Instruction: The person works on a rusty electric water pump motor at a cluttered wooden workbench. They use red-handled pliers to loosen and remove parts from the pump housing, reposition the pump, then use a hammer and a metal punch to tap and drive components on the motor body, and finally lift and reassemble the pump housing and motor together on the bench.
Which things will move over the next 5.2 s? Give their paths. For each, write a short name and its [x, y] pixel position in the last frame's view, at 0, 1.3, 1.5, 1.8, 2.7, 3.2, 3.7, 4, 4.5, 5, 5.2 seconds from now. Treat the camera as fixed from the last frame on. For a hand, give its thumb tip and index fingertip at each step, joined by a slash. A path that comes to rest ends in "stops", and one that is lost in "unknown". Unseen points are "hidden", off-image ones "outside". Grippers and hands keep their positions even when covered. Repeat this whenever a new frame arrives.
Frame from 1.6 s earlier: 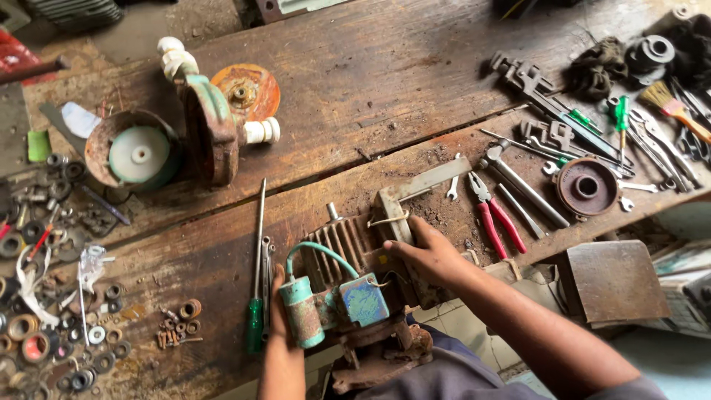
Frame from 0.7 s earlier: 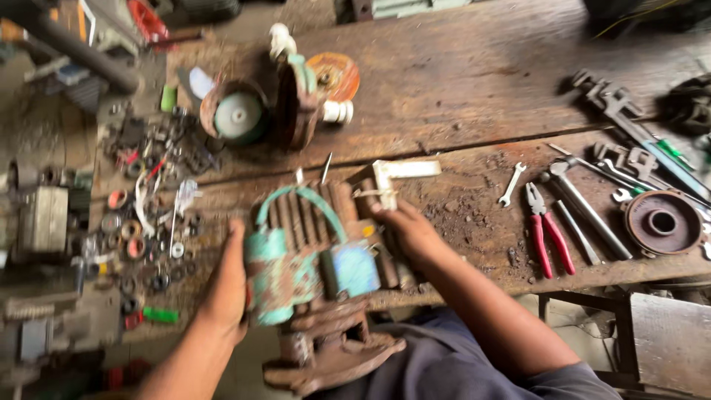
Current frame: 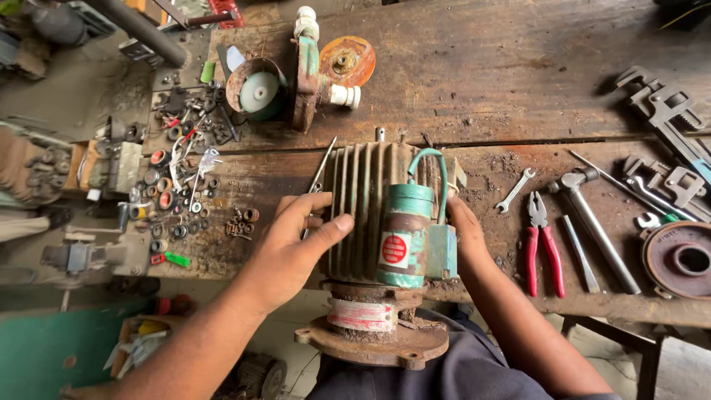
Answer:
finned motor housing with green capacitor and base: [375, 213] [434, 210] [418, 215] [413, 215] [412, 218] [412, 218] [412, 218] [426, 227] [417, 226] stops
rotor with rusty flanged end bracket: [370, 320] [440, 321] [448, 317] [459, 314] [471, 328] [459, 293] [483, 351] [465, 367] [454, 365] [451, 371] [445, 379]
left hand: [342, 223]/[333, 202] [404, 301]/[440, 296] [426, 292]/[464, 291] [427, 286]/[472, 286] [417, 295]/[458, 303] [411, 268]/[447, 270] [363, 188]/[375, 188] [449, 144]/[438, 164] [451, 157]/[442, 171] [445, 164]/[448, 176] [444, 161]/[450, 170]
right hand: [452, 195]/[431, 191] [448, 376]/[462, 322] [442, 364]/[438, 307] [452, 369]/[436, 317] [465, 390]/[482, 375] [457, 348]/[458, 321] outside/[488, 371] [472, 396]/[453, 375] [445, 393]/[450, 374] [435, 399]/[459, 384] outside/[458, 388]

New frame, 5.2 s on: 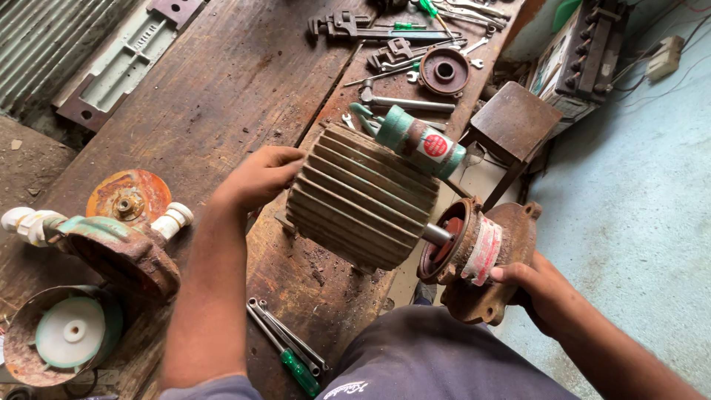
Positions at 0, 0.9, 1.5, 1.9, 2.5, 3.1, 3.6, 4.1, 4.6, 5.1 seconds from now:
rotor with rusty flanged end bracket: [478, 252] [474, 246] [485, 249] [503, 264] [533, 271] [575, 296] [514, 312] [504, 352] [556, 162] [419, 34]
left hand: [306, 161]/[313, 164] [415, 255]/[425, 227] [439, 260]/[441, 221] [459, 275]/[462, 236] [499, 288]/[493, 247] [551, 310]/[540, 274] [473, 342]/[458, 299] outside/[432, 339] [612, 364]/[488, 230] [486, 169]/[398, 142]
right hand: [501, 271]/[485, 249] [494, 260]/[477, 242] [503, 264]/[483, 245] [520, 279]/[498, 258] [541, 276]/[517, 264] [582, 307]/[553, 273] [508, 319]/[479, 281] [492, 323]/[440, 294] [578, 183]/[547, 152] [421, 54]/[402, 57]

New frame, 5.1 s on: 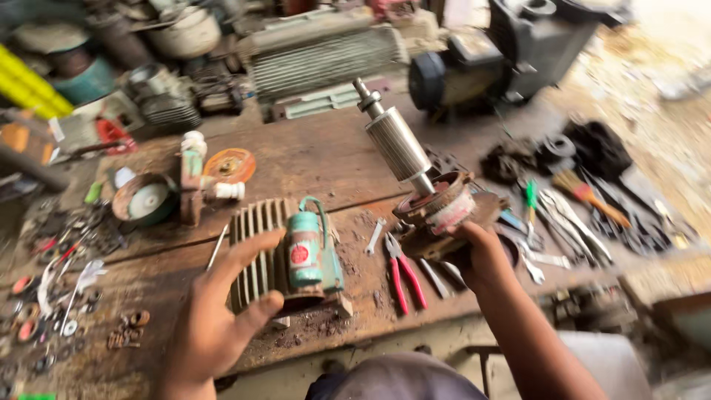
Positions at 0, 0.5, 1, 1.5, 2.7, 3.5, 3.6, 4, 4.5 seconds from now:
rotor with rusty flanged end bracket: [439, 209] [371, 152] [367, 143] [369, 143] [374, 146] stops
left hand: [275, 300]/[271, 241] [218, 371]/[211, 341] [243, 374]/[243, 353] [248, 394]/[246, 379] [253, 399]/[258, 379] [274, 393]/[336, 352] outside/[326, 358] [391, 357]/[388, 329] outside/[362, 358]
right hand: [456, 228]/[444, 220] [375, 144]/[367, 152] [356, 127]/[356, 136] [364, 117]/[375, 139] [403, 286]/[403, 288] outside/[320, 357] [346, 360]/[352, 343] [440, 394]/[398, 348] [400, 342]/[386, 343]

